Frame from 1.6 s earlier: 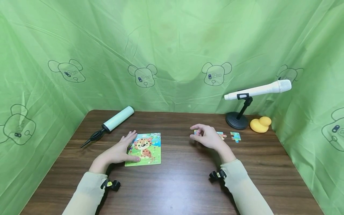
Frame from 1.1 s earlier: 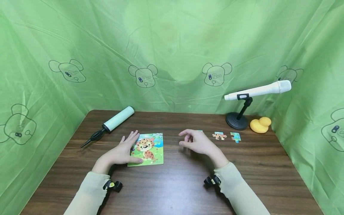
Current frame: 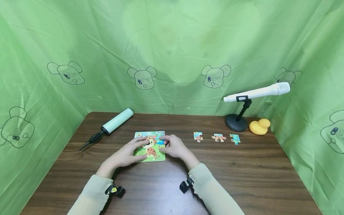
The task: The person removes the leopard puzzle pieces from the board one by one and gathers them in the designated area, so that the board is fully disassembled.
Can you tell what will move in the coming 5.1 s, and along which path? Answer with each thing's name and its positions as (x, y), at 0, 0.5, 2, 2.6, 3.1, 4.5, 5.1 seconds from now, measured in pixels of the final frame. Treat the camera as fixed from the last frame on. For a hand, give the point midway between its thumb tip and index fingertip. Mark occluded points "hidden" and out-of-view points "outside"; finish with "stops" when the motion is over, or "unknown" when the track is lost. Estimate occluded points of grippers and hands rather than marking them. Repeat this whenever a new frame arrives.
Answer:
blue and green puzzle piece: (160, 145) (159, 145) (159, 144) (160, 144) (165, 144) (238, 149) (238, 151)
right hand: (158, 146) (157, 148) (157, 146) (158, 147) (166, 146) (242, 151) (243, 153)

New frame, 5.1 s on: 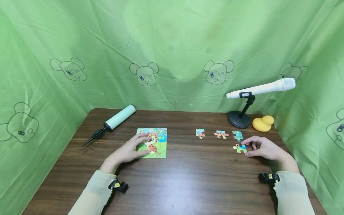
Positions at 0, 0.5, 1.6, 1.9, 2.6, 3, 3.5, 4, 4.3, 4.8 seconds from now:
right hand: (245, 150) (245, 149) (230, 131) (208, 135) (155, 140) (151, 143) stops

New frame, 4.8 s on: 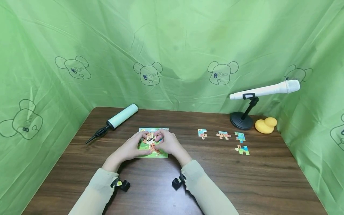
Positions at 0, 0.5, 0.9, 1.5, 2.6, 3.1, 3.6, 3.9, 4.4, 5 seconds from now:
leopard face puzzle piece: (152, 142) (152, 141) (153, 142) (165, 142) (223, 143) (227, 146) (226, 147) stops
right hand: (152, 142) (153, 143) (155, 142) (166, 142) (226, 144) (230, 148) (229, 149) (229, 150) (228, 148) (223, 146)

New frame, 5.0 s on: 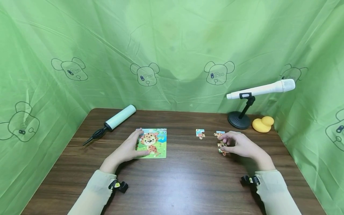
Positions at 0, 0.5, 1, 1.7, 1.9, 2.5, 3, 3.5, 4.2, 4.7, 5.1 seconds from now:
right hand: (221, 145) (212, 142) (200, 144) (168, 145) (159, 141) (143, 142) (142, 144) (143, 144) (143, 143) stops

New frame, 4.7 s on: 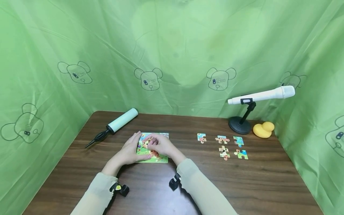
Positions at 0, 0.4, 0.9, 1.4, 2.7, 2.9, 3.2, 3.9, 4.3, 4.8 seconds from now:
green, purple and orange puzzle piece: (142, 146) (143, 145) (142, 146) (143, 146) (154, 142) (164, 138) (181, 141) (205, 143) (204, 150) (203, 151)
right hand: (144, 145) (146, 145) (146, 147) (146, 149) (158, 139) (166, 137) (185, 139) (210, 142) (208, 149) (206, 151)

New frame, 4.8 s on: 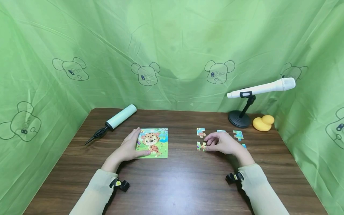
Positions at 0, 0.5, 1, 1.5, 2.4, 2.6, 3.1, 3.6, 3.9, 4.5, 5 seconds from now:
right hand: (205, 146) (206, 148) (206, 147) (194, 141) (162, 150) stops

